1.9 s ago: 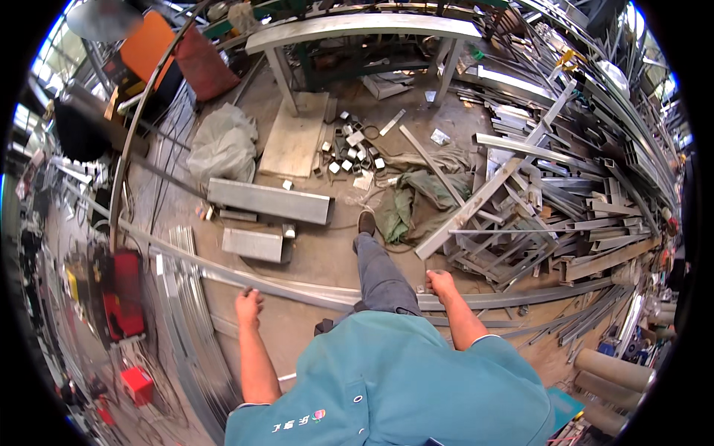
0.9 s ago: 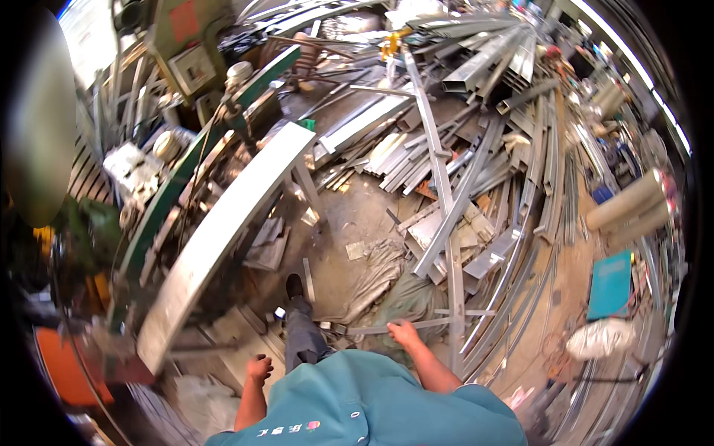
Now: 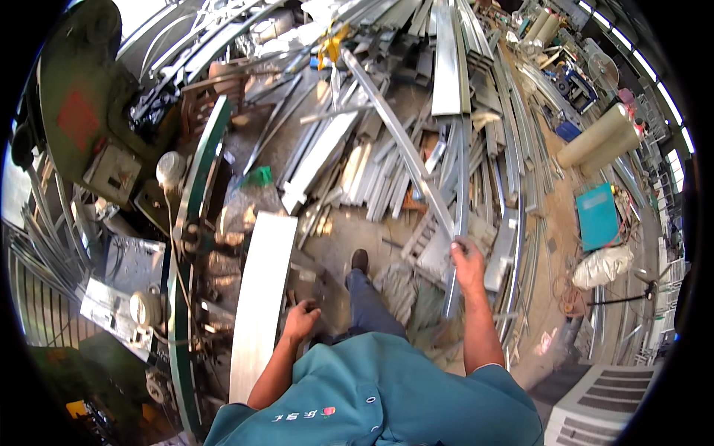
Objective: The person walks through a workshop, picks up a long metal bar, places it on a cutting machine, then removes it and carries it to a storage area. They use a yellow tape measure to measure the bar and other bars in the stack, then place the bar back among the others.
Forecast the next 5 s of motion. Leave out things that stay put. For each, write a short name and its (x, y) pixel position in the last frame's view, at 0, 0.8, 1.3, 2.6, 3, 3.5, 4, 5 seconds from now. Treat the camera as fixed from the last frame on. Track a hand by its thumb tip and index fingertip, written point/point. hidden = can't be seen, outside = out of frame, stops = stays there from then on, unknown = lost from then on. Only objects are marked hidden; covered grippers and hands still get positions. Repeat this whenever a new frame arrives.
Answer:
left hand: (319, 311)/(314, 302) (357, 122)/(351, 118) (378, 24)/(372, 18) (383, 31)/(377, 32) (366, 19)/(359, 16) (368, 35)/(365, 27) (369, 28)/(368, 17) (379, 33)/(381, 32)
right hand: (453, 246)/(456, 241) (447, 99)/(458, 94) (443, 97)/(460, 88) (443, 95)/(460, 89) (442, 99)/(459, 87) (445, 103)/(462, 90) (443, 98)/(460, 90) (443, 92)/(459, 86)

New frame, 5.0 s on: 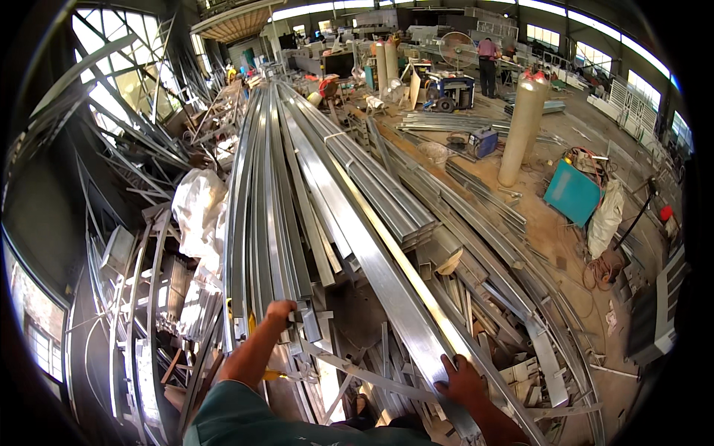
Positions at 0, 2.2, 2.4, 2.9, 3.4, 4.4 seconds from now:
long galvanized steel tube: (276, 212) (444, 300) (476, 272) (467, 190) stops
left hand: (292, 318)/(292, 313) (468, 352)/(492, 329) (450, 355)/(455, 335) (441, 355)/(446, 344) (447, 355)/(449, 339) (330, 327)/(311, 331)
right hand: (439, 384)/(448, 356) (543, 426)/(555, 407) (574, 371)/(580, 356) (518, 316)/(524, 304) (466, 363)/(473, 347) (433, 369)/(451, 346)

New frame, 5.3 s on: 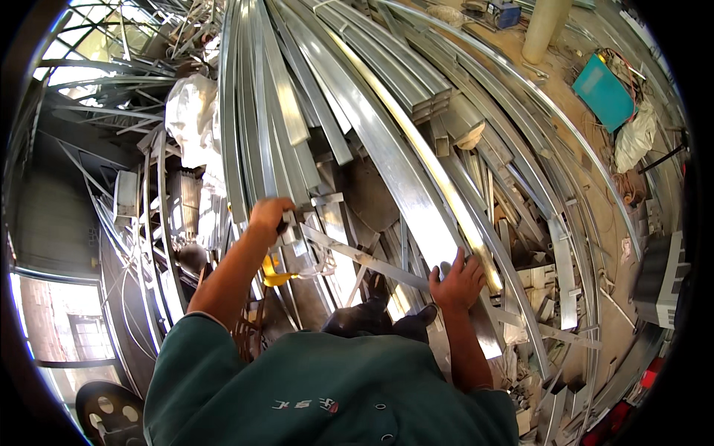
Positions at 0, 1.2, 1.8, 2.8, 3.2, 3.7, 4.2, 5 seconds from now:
long galvanized steel tube: (263, 123) (267, 123) (377, 1) (402, 59) stops
long galvanized steel tube: hidden hidden hidden (236, 172) (232, 188) (230, 156) (217, 114) (560, 95)
left hand: (292, 204)/(292, 207) (315, 254)/(310, 259) (508, 24)/(503, 45) (320, 257)/(317, 250) (267, 246)/(273, 253) (271, 229)/(281, 236) (253, 202)/(257, 203) (602, 231)/(597, 221)
right hand: (442, 268)/(465, 249) (443, 268)/(460, 248) (434, 269)/(456, 250) (451, 265)/(466, 247) (456, 262)/(471, 244) (454, 265)/(470, 247) (446, 264)/(464, 249) (437, 269)/(460, 250)

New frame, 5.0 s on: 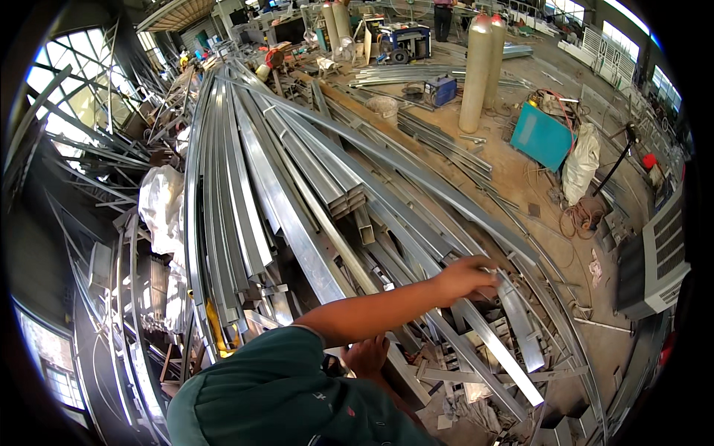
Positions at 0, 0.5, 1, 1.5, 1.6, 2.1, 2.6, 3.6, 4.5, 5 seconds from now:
long galvanized steel tube: (413, 173) (414, 151) (414, 151) (414, 151) (414, 151) (414, 151) (414, 151) (414, 151) hidden hidden
long galvanized steel tube: hidden (178, 230) (178, 230) (174, 228) (179, 220) (172, 195) (289, 151) (380, 122) stops
bundle of steel tubes: (229, 206) (229, 206) (229, 206) (229, 206) (229, 206) (229, 206) (229, 206) (229, 206) (226, 254) (229, 250)
left hand: (495, 276)/(496, 268) (291, 328)/(293, 321) (224, 320)/(226, 316) (204, 293)/(200, 297) (208, 291)/(202, 299) (180, 274)/(179, 278) (339, 182)/(334, 190) (261, 323)/(261, 320) (222, 325)/(241, 323) (230, 319)/(245, 311)
right hand: (348, 340)/(365, 322) (351, 348)/(366, 324) (358, 317)/(370, 297) (348, 321)/(367, 299) (348, 323)/(368, 302) (340, 322)/(360, 304) (347, 337)/(367, 322) (353, 340)/(372, 321) (374, 332)/(392, 316) (380, 328)/(401, 316)

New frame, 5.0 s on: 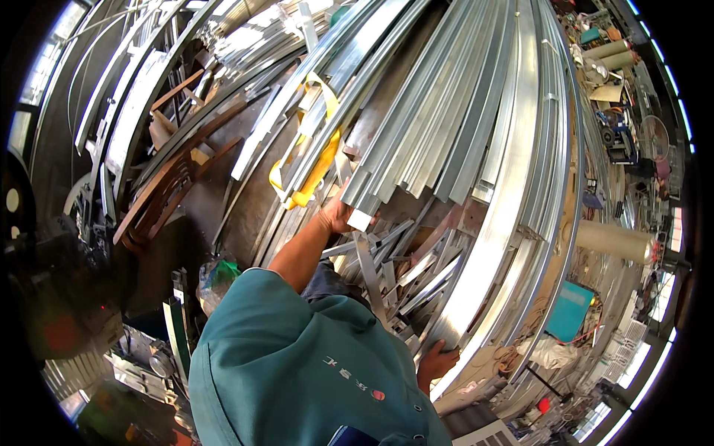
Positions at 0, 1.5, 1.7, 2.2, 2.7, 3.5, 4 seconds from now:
long galvanized steel tube: (357, 58) (361, 41) (368, 27) (437, 2) (630, 196) (561, 216) (464, 177)
bundle of steel tubes: (430, 111) (450, 87) stops
left hand: (349, 175)/(377, 194) (315, 130)/(305, 120) (321, 123)/(313, 113) (371, 100)/(363, 101) (601, 264)/(592, 260) (463, 298)/(449, 279) (350, 319)/(336, 303)
right hand: (443, 342)/(457, 349) (450, 337)/(460, 344) (449, 338)/(462, 344) (441, 334)/(454, 340) (443, 326)/(450, 332) (442, 325)/(448, 332) (433, 331)/(451, 333)

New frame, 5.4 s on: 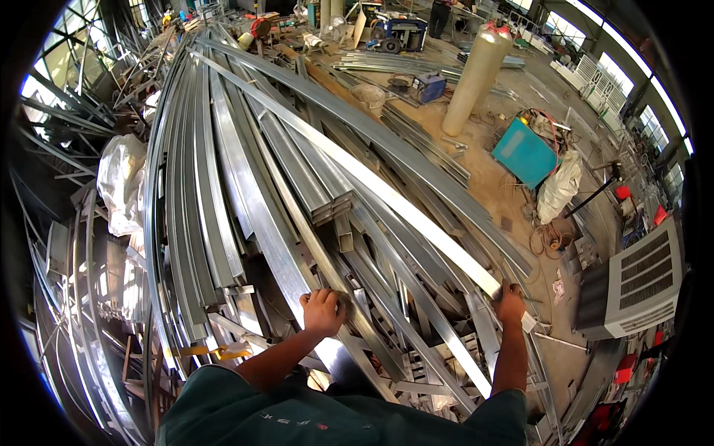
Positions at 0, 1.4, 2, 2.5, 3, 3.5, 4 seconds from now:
long galvanized steel tube: (151, 212) (151, 212) (153, 262) (150, 241) (150, 230) (151, 232) (148, 224)
left hand: (342, 306)/(340, 293) (251, 310)/(235, 294) (185, 365)/(181, 370) (184, 357)/(177, 356) (195, 371)/(174, 366) (193, 371)/(176, 366) (192, 362)/(170, 356)
right hand: (498, 299)/(507, 282) (390, 302)/(396, 274) (340, 327)/(357, 300) (343, 328)/(361, 305) (341, 329)/(360, 308) stops

